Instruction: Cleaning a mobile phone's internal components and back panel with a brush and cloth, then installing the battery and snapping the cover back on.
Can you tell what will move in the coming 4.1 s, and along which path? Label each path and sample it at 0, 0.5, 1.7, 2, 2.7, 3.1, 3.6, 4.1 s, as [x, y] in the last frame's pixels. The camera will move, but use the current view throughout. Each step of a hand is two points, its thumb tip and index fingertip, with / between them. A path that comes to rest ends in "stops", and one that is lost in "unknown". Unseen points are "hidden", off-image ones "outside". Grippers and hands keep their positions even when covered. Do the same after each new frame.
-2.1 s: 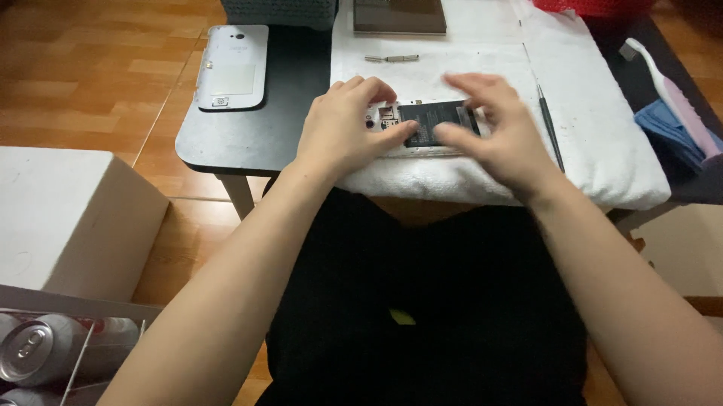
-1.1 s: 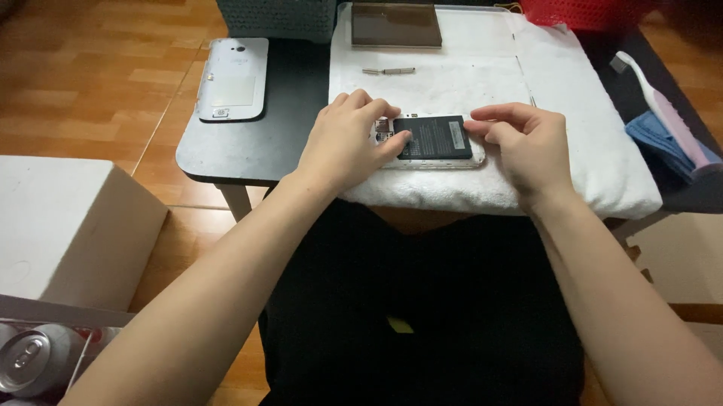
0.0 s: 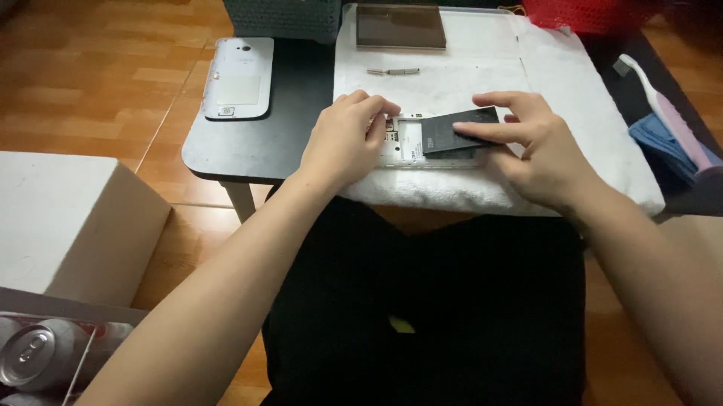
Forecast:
black phone battery: [459, 132] [435, 138] [434, 138] [434, 138] [446, 108] stops
white phone body: [420, 143] [421, 142] [423, 142] [423, 142] [424, 143] [423, 144] [439, 111] [430, 113]
pink and white toothbrush: [669, 113] [669, 113] [669, 113] [669, 113] [669, 113] [655, 99] [524, 122] [477, 128]
left hand: [378, 116]/[397, 118] [380, 117]/[393, 114] [409, 131]/[396, 117] [410, 135]/[395, 117] [415, 135]/[393, 104] [424, 176]/[413, 91] [441, 132]/[403, 60] [413, 148]/[375, 101]
right hand: [490, 150]/[458, 128] [472, 146]/[433, 132] [440, 166]/[418, 139] [446, 165]/[426, 137] [444, 167]/[453, 115] [633, 113]/[667, 84] [527, 147]/[517, 112] [478, 148]/[473, 127]

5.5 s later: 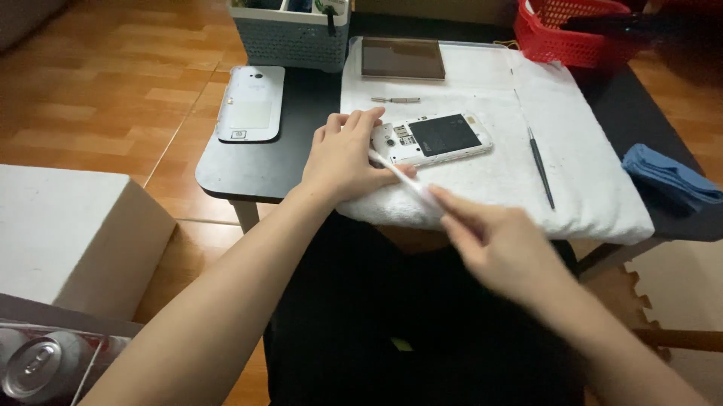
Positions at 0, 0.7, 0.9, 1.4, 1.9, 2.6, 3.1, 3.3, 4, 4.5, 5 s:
pink and white toothbrush: [429, 198] [463, 183] [475, 190] [464, 198] [499, 202] [530, 185] [489, 165] [445, 162] [530, 180] [508, 193] [476, 187]
left hand: [412, 172]/[382, 113] [416, 172]/[388, 121] [396, 166]/[390, 125] [389, 136]/[388, 124] [393, 143]/[386, 122] [408, 151]/[386, 119] stops
right hand: [449, 232]/[435, 197] [485, 215]/[474, 178] [497, 218]/[486, 182] [473, 235]/[463, 196] [510, 225]/[505, 195] [540, 204]/[536, 172] [505, 183]/[499, 155] [462, 190]/[446, 159] [544, 203]/[541, 176] [524, 221]/[520, 190] [491, 220]/[476, 181]

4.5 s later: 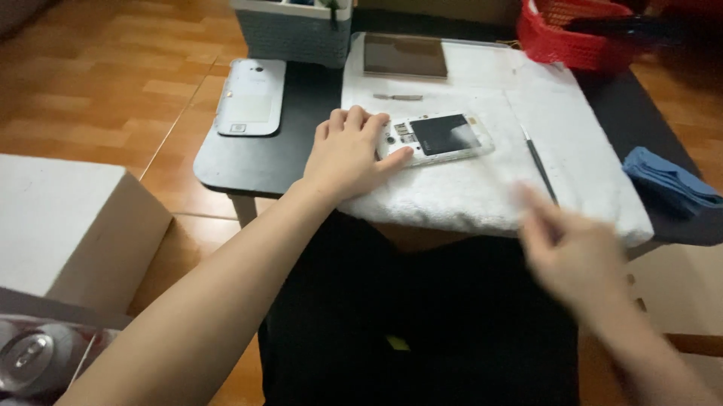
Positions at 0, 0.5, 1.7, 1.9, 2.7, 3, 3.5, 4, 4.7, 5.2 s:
pink and white toothbrush: [514, 192] [484, 184] [696, 74] [614, 116] [592, 131] stops
blue cloth: [671, 179] [671, 179] [671, 179] [671, 179] [671, 179] [659, 164] [637, 84] [435, 92] [406, 129] [387, 142]
left hand: [409, 149]/[385, 119] [412, 148]/[389, 118] [415, 146]/[388, 114] [419, 167]/[387, 110] [413, 168]/[386, 111] [416, 170]/[388, 110] [413, 164]/[386, 111] [411, 164]/[386, 109] [405, 164]/[379, 112] [405, 168]/[377, 106]
right hand: [526, 221]/[522, 189] [493, 219]/[478, 180] [676, 92]/[705, 45] [589, 144]/[592, 138] [506, 104]/[507, 94] [614, 171]/[658, 147] [556, 73]/[619, 46] [401, 124]/[423, 115] [404, 145]/[395, 125] [395, 153]/[388, 135]

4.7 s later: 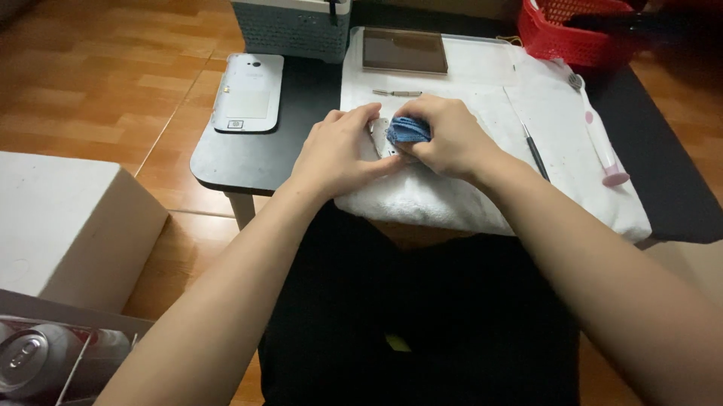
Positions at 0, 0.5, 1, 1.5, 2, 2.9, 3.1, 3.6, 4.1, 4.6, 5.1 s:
blue cloth: [409, 131] [391, 142] [387, 137] [386, 154] [390, 141] [386, 141] [385, 143] [382, 138] [386, 135] [393, 143] [394, 146]
right hand: [401, 143]/[392, 122] [392, 150]/[385, 133] [391, 141]/[383, 115] [399, 160]/[382, 139] [404, 152]/[387, 123] [396, 152]/[383, 124] [397, 154]/[382, 126] [399, 150]/[388, 123] [399, 148]/[386, 113] [404, 157]/[390, 130] [399, 159]/[385, 133]

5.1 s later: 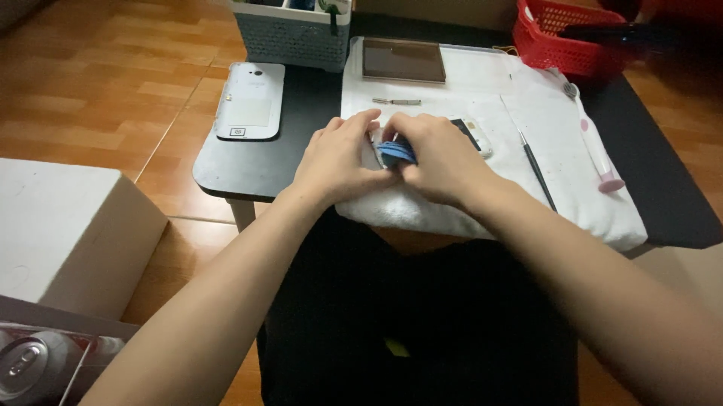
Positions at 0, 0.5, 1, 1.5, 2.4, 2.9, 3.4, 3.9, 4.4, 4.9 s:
pink and white toothbrush: [591, 136] [591, 136] [608, 117] [348, 142] [329, 152] [347, 142] [329, 142] [346, 131] [321, 159] [359, 156]
blue cloth: [396, 152] [635, 146] [638, 174] stops
white phone back cover: [250, 101] [250, 101] [255, 107] [277, 131] [284, 130] stops
left hand: [403, 179]/[377, 114] [262, 86]/[245, 68] [208, 103]/[213, 110] [248, 116]/[247, 111] [252, 121]/[246, 119] stops
right hand: [399, 165]/[385, 140] [602, 147]/[637, 128] [600, 129]/[618, 134] [368, 169]/[354, 137] [346, 185]/[323, 147] [368, 172]/[349, 142] [347, 174]/[326, 136] [369, 156]/[351, 126] [352, 200]/[329, 155] [385, 195]/[359, 150]

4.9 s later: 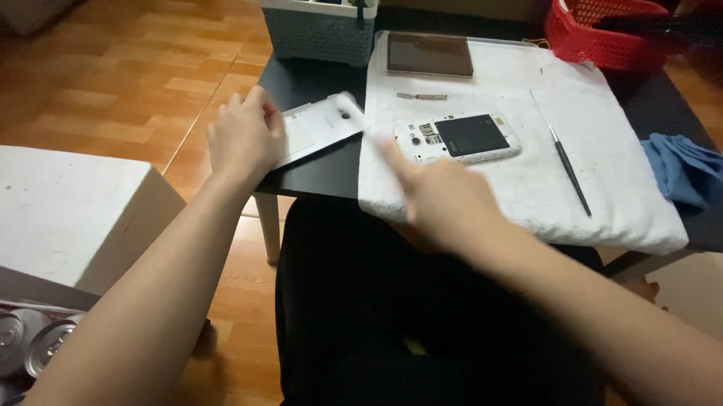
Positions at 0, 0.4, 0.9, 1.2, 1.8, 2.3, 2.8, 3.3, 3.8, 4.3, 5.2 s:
pink and white toothbrush: [384, 149] [373, 168] [373, 180] [375, 182] [378, 185] [377, 188] [378, 174] [375, 160] [335, 160] [356, 135] [333, 165]
left hand: [274, 118]/[271, 118] [274, 119]/[269, 118] [270, 114]/[270, 120] [270, 114]/[267, 120] [270, 114]/[269, 120] [268, 116]/[268, 121] [267, 114]/[268, 118] [272, 119]/[268, 119] [273, 118]/[268, 114] [272, 118]/[265, 117] [260, 134]/[268, 116]
right hand: [407, 190]/[382, 144] [402, 210]/[373, 160] [404, 229]/[369, 171] [403, 234]/[372, 175] [407, 240]/[376, 178] [402, 232]/[372, 182] [394, 218]/[375, 166] [392, 194]/[375, 163] [353, 200]/[332, 157] [369, 156]/[359, 130] [358, 204]/[332, 161]

